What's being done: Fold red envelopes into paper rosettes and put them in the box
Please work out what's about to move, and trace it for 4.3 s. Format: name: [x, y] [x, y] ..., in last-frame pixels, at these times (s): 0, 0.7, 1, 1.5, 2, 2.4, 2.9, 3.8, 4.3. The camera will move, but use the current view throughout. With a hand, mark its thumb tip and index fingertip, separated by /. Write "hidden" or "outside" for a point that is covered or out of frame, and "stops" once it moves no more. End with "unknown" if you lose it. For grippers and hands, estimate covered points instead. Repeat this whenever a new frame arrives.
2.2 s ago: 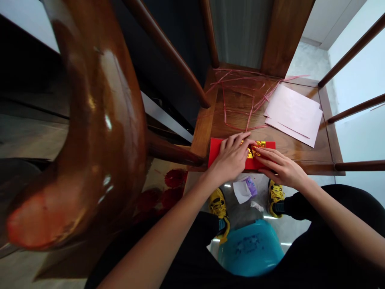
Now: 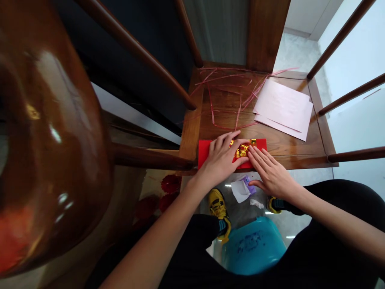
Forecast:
left hand: [245, 158]/[247, 143] [243, 157]/[243, 136] [236, 158]/[245, 150] [208, 149]/[224, 153] [224, 156]/[225, 144] [223, 152]/[230, 141] [214, 162]/[231, 143] [247, 149]/[254, 136] [242, 150]/[256, 148]
right hand: [246, 185]/[246, 154] [253, 163]/[259, 158] [248, 160]/[256, 167] [239, 165]/[230, 158] [237, 166]/[231, 156] [238, 163]/[233, 152] [237, 166]/[231, 151] [257, 148]/[256, 134] [259, 164]/[251, 158]

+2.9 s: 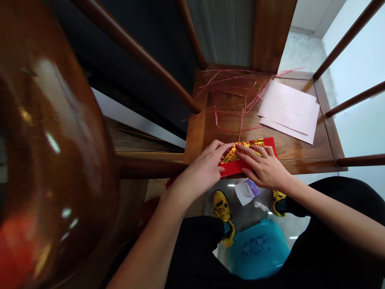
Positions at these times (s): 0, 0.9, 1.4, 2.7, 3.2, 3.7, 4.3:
left hand: [218, 166]/[235, 146] [252, 153]/[259, 139] [247, 154]/[261, 151] [254, 161]/[260, 155] [254, 160]/[261, 151] [253, 159]/[259, 154] [249, 158]/[259, 157]
right hand: [242, 170]/[235, 154] [262, 151]/[262, 137] [265, 168]/[256, 162] [269, 167]/[259, 162] [258, 187]/[256, 159] [263, 184]/[260, 162] [262, 184]/[259, 163]

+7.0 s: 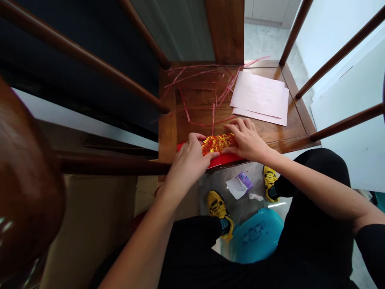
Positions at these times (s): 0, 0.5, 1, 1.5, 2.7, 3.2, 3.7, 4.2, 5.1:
red and gold envelope bundle tied with string: [215, 150] [200, 153] [231, 149] [230, 155] [224, 143] [226, 149] [225, 150] [221, 148] [223, 150]
right hand: [220, 150]/[223, 130] [244, 95]/[230, 119] [235, 140]/[237, 134] [233, 149]/[234, 144] [229, 125]/[235, 111] [233, 132]/[233, 116] [234, 133]/[233, 118] stops

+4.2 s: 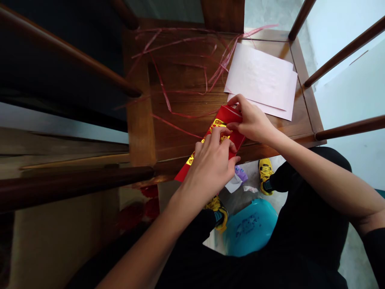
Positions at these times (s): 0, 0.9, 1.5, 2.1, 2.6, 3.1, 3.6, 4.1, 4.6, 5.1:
red and gold envelope bundle tied with string: [215, 144] [217, 147] [218, 148] [225, 158] [244, 128] [213, 156] [218, 151] [215, 151] [217, 153] [218, 152]
left hand: [235, 157]/[232, 153] [224, 151]/[226, 150] [230, 151]/[230, 148] [192, 164]/[220, 155] [224, 136]/[223, 140] [215, 136]/[212, 130] [222, 144]/[226, 137] [203, 138]/[212, 144] [215, 143]/[220, 141] [224, 153]/[227, 153]
right hand: [231, 126]/[229, 109] [232, 126]/[228, 109] [232, 127]/[226, 108] [238, 163]/[220, 159] [232, 147]/[231, 142] [235, 140]/[242, 116] [233, 146]/[242, 144] [225, 168]/[215, 149] [227, 146]/[227, 137] [228, 139]/[239, 132]

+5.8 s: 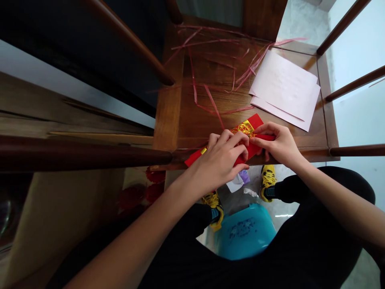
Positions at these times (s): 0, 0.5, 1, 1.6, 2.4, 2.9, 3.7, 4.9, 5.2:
left hand: [246, 166]/[243, 160] [227, 146]/[228, 135] [218, 139]/[229, 138] [223, 136]/[226, 133] [226, 127]/[238, 127] [241, 139]/[252, 130] [241, 140]/[252, 136] [249, 147]/[255, 139] [249, 149]/[255, 139]
right hand: [246, 139]/[255, 136] [249, 140]/[258, 131] [235, 168]/[216, 153] [225, 186]/[213, 159] [221, 172]/[219, 146] [251, 138]/[255, 118] [260, 150]/[252, 151] [258, 149]/[257, 143] [257, 150]/[258, 143]

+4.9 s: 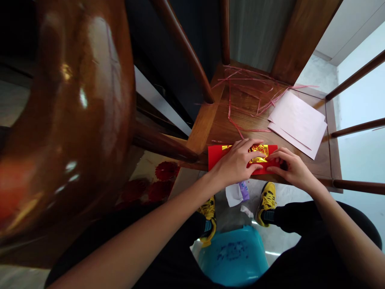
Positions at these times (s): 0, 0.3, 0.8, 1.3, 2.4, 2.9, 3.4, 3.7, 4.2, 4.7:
left hand: [260, 164]/[266, 158] [259, 166]/[266, 158] [259, 167]/[265, 158] [257, 164]/[263, 157] [245, 161]/[256, 161] [232, 154]/[241, 164] [255, 163]/[260, 145] [255, 163]/[263, 148] [248, 160]/[261, 154] [257, 163]/[262, 154]
right hand: [267, 167]/[267, 161] [266, 168]/[267, 162] [274, 167]/[274, 162] [249, 189]/[260, 157] [270, 162]/[270, 179] [249, 169]/[246, 158] [262, 159]/[262, 148] [269, 155]/[273, 149] [265, 177]/[262, 170] [269, 167]/[265, 166]

